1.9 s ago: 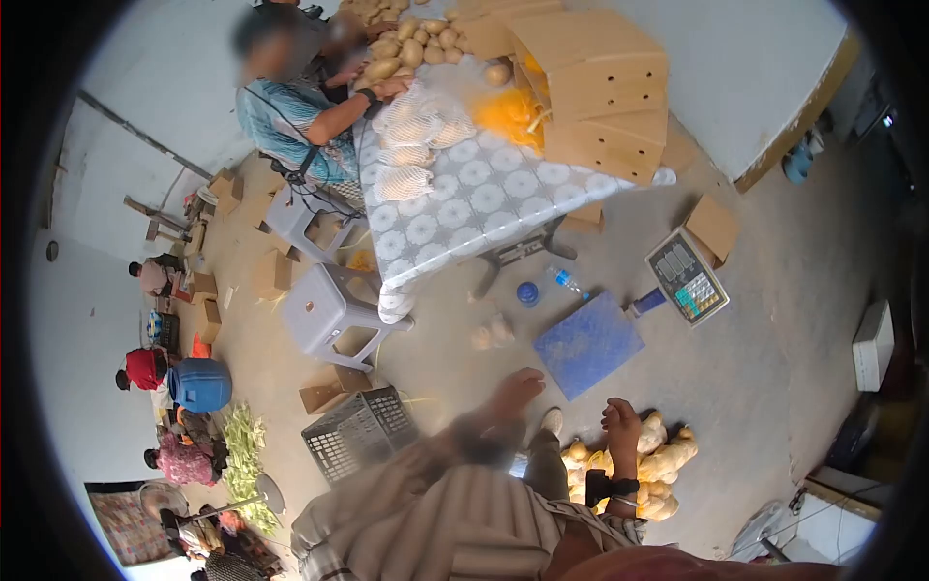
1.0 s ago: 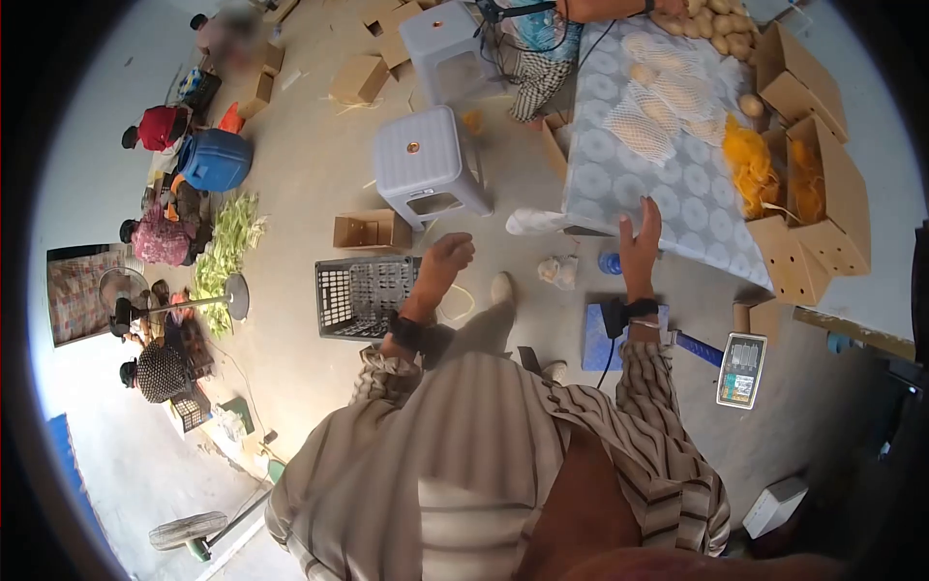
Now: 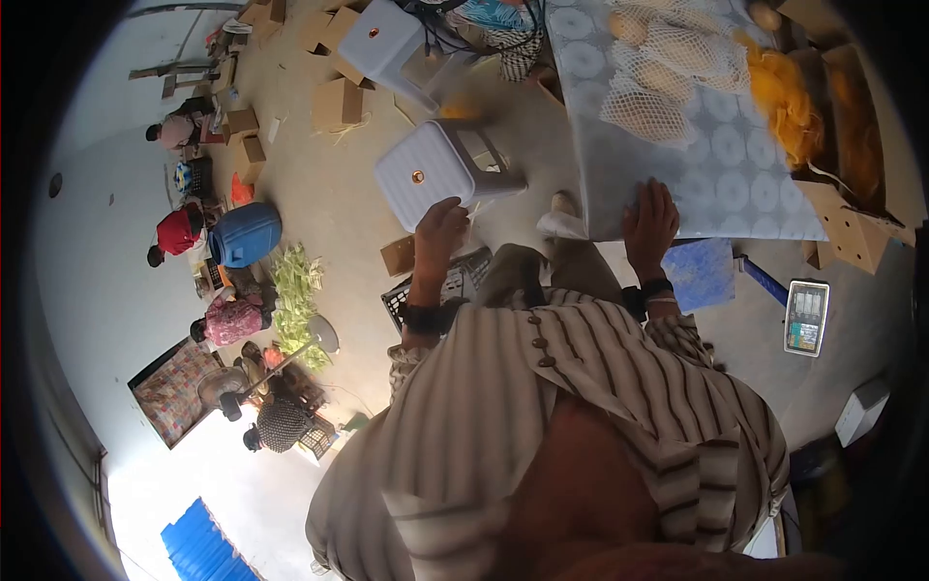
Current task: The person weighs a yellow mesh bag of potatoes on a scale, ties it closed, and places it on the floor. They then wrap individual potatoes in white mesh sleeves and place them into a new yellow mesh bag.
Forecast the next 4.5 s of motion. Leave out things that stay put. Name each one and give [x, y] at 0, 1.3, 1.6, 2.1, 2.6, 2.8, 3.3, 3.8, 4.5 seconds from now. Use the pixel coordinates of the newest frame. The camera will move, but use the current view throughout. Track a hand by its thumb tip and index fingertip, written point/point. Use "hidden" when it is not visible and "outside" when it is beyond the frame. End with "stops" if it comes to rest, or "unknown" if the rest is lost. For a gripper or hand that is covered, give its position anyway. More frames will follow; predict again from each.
gray plastic stool: [427, 176] [416, 172] [423, 176] [420, 172] [420, 157] stops
yellow mesh bag: [459, 109] [459, 109] [459, 109] [459, 109] [459, 109] [460, 101] [468, 107] [439, 92] [647, 144]
left hand: [457, 212]/[460, 204] [372, 207]/[376, 203] [368, 203]/[369, 202] [385, 165]/[366, 160] [395, 97]/[398, 97] [420, 95]/[424, 94] [423, 102]/[429, 104] [364, 100]/[375, 93] [488, 136]/[514, 113]
right hand: [631, 208]/[645, 184] [475, 120]/[472, 109] [444, 111]/[448, 111] [459, 107]/[464, 108] [456, 96]/[460, 97] [455, 90]/[459, 90] [456, 83]/[463, 85] [404, 98]/[410, 88] [656, 133]/[632, 124]

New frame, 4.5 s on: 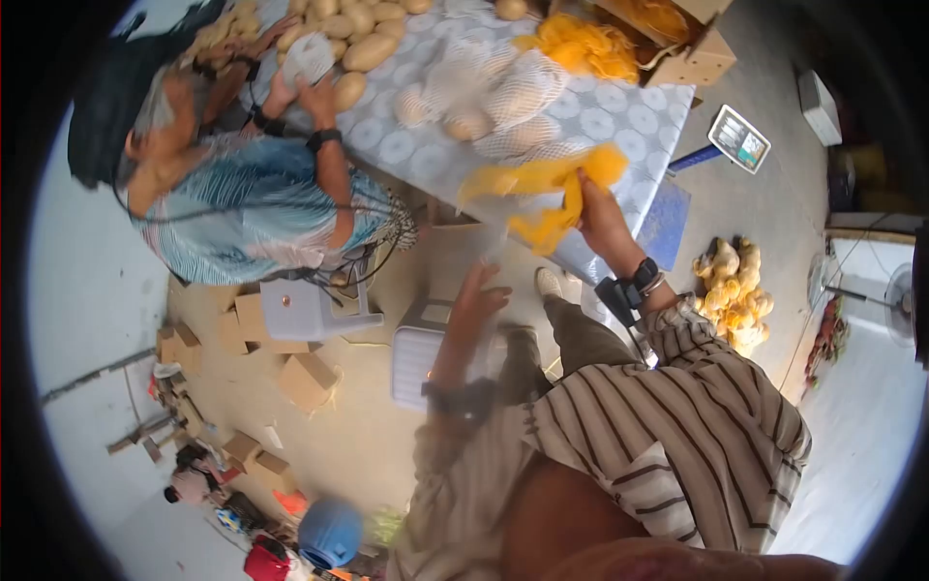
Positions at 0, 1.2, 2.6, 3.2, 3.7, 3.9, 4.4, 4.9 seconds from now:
yellow mesh bag: [556, 186] [605, 159] [597, 159] [583, 173] [596, 177] [585, 181] [592, 183] [580, 187]
left hand: [496, 295]/[488, 263] [550, 79]/[551, 88] [619, 118]/[619, 121] [633, 134]/[633, 140] [633, 149]/[631, 143] [615, 141]/[617, 134] [628, 148]/[631, 145] [627, 154]/[627, 152]
right hand: [580, 177]/[560, 188] [668, 142]/[654, 137] [671, 156]/[657, 169] [649, 148]/[639, 146] [682, 148]/[676, 150] [663, 156]/[657, 154] [675, 168]/[665, 169] [643, 177]/[638, 182]

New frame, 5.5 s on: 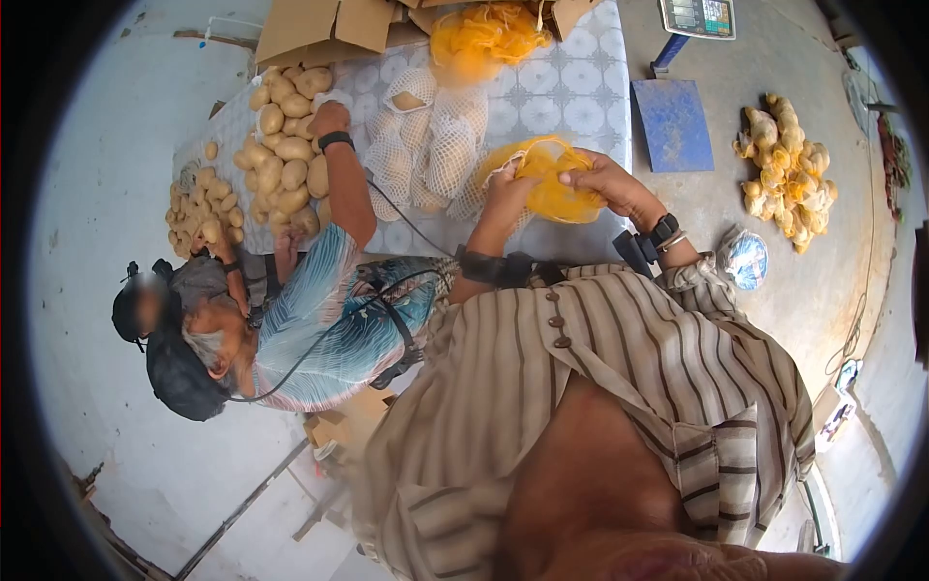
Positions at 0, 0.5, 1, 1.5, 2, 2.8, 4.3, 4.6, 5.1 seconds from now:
yellow mesh bag: [553, 180] [546, 170] [540, 169] [571, 142] [596, 99] [613, 118] [533, 123] [520, 124] [557, 131]
potato in white mesh sleeve: [491, 186] [491, 186] [491, 186] [506, 185] [512, 177] [455, 215] [526, 134] [536, 128] [558, 145]
left hand: [543, 175]/[541, 159] [544, 179]/[543, 156] [536, 177]/[537, 157] [521, 181]/[510, 164] [532, 204]/[516, 160] [439, 214]/[460, 198] [534, 129]/[537, 120] [540, 137]/[539, 133] [552, 132]/[560, 127]
right hand: [566, 162]/[562, 168] [571, 146]/[565, 155] [551, 171]/[549, 172] [596, 116]/[589, 131] [638, 83]/[625, 91] [656, 99]/[645, 103] [555, 146]/[548, 154] [537, 160]/[556, 181] [591, 116]/[582, 127]

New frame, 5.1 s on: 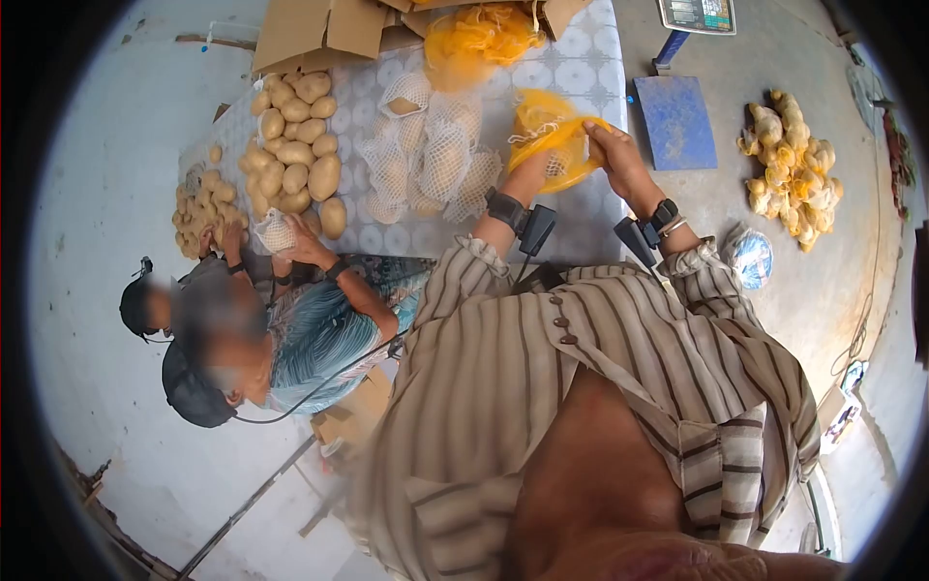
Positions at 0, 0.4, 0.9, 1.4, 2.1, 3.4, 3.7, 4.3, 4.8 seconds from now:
yellow mesh bag: [555, 138] [554, 141] [562, 146] [583, 137] [627, 203] [532, 170] [529, 168] [537, 144] [535, 149]
potato in white mesh sleeve: [556, 153] [559, 145] [566, 158] [596, 170] [650, 195] hidden hidden hidden hidden
potato in white mesh sleeve: [446, 158] [446, 158] [453, 164] [583, 198] [597, 185] [520, 180] hidden hidden hidden
potato in white mesh sleeve: [476, 179] [476, 179] [476, 179] [476, 179] [476, 179] [476, 173] [481, 166] [520, 190] [515, 170]
left hand: [550, 138]/[559, 132] [572, 154]/[572, 145] [471, 175]/[434, 150] [574, 203]/[583, 178] [612, 193]/[604, 171] [494, 193]/[469, 167] [494, 184]/[468, 159] [472, 211]/[476, 191] [486, 150]/[514, 137]
right hand: [590, 122]/[581, 134] [583, 124]/[575, 135] [583, 136]/[578, 148] [607, 150]/[594, 157] [637, 228]/[620, 235] [568, 120]/[533, 119] [569, 124]/[538, 125] [537, 136]/[514, 136] [535, 168]/[528, 181]

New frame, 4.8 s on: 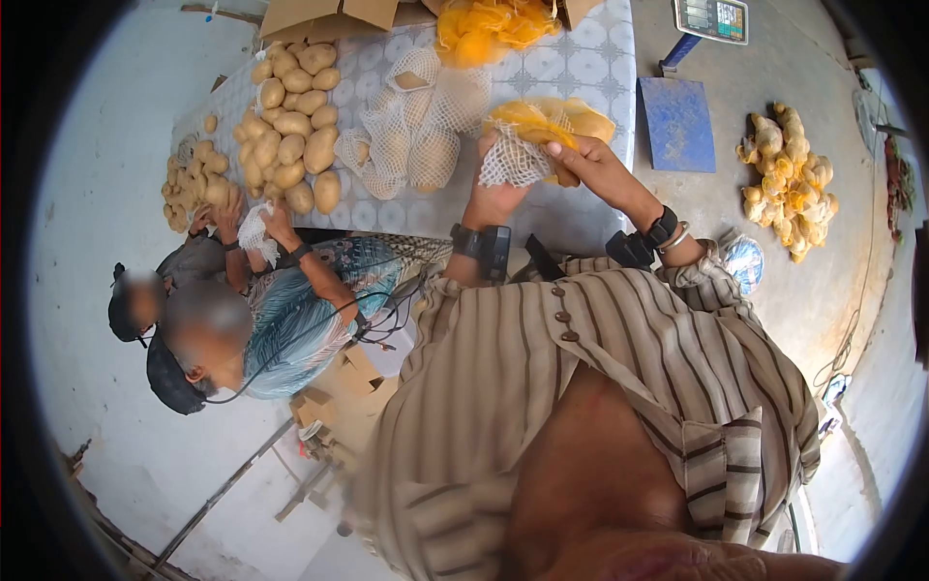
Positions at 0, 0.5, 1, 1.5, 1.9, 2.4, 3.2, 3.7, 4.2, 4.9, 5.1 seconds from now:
yellow mesh bag: [552, 128] [551, 132] [542, 133] [538, 143] [539, 140] [533, 119] [531, 126] [515, 102] [518, 129] [528, 116] [534, 125]
potato in white mesh sleeve: [515, 157] [535, 144] [529, 141] [524, 172] [524, 168] hidden hidden hidden hidden hidden hidden
potato in white mesh sleeve: [433, 158] [433, 158] [433, 158] [437, 151] [451, 171] [541, 171] [544, 121] [531, 83] [529, 107] [536, 109] [528, 119]
left hand: [497, 127]/[527, 116] [573, 154]/[571, 136] [542, 162]/[546, 143] [453, 166]/[413, 143] [442, 178]/[440, 173] [495, 188]/[513, 159] [540, 142]/[542, 130] [575, 148]/[569, 128] [532, 167]/[528, 130] [550, 154]/[545, 140] [533, 188]/[528, 164]
right hand: [551, 147]/[541, 161] [542, 141]/[521, 152] [553, 127]/[519, 133] [559, 135]/[531, 141] [571, 123]/[543, 124] [549, 135]/[535, 137] [526, 144]/[526, 168] [503, 106]/[503, 134] [499, 138]/[478, 157] [536, 132]/[512, 144] [568, 136]/[542, 143]

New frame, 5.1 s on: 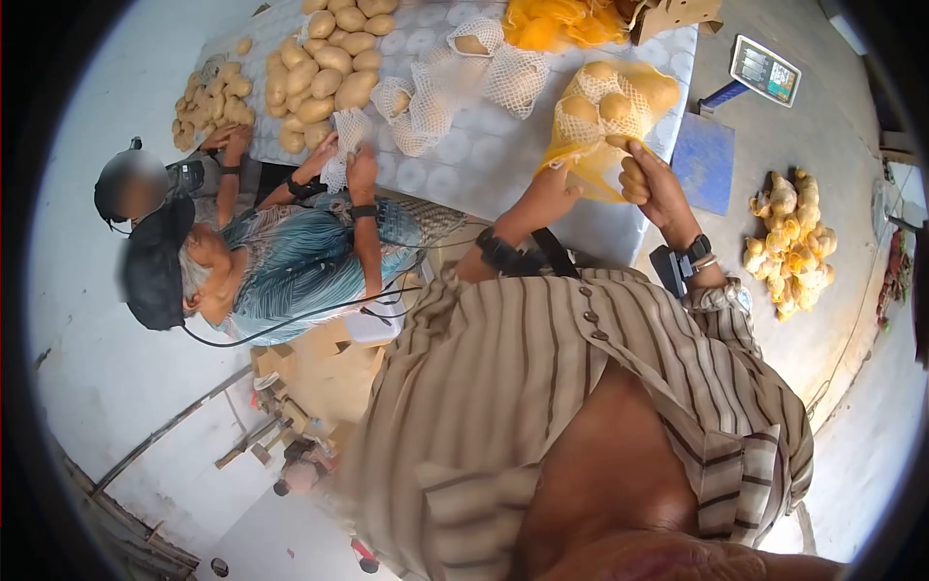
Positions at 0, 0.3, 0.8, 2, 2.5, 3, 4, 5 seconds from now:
yellow mesh bag: [607, 122] [606, 120] [615, 110] [610, 110] [602, 107] [602, 111] [580, 126] [570, 111]
potato in white mesh sleeve: [515, 80] [515, 80] [521, 70] [585, 182] [549, 135] [564, 123] [542, 134] hidden
potato in white mesh sleeve: hidden hidden hidden [474, 136] [474, 136] [474, 136] [474, 127] [548, 167]
left hand: [583, 180]/[584, 157] [518, 130]/[523, 122] [538, 97]/[508, 62] [587, 175]/[590, 154] [529, 113]/[555, 113] [589, 164]/[582, 138] [491, 152]/[462, 124] [585, 176]/[581, 131]
right hand: [637, 142]/[609, 140] [640, 143]/[613, 142] [651, 141]/[627, 131] [576, 149]/[554, 135] [580, 150]/[559, 144] [594, 142]/[572, 137] [610, 144]/[591, 133] [580, 142]/[561, 143]

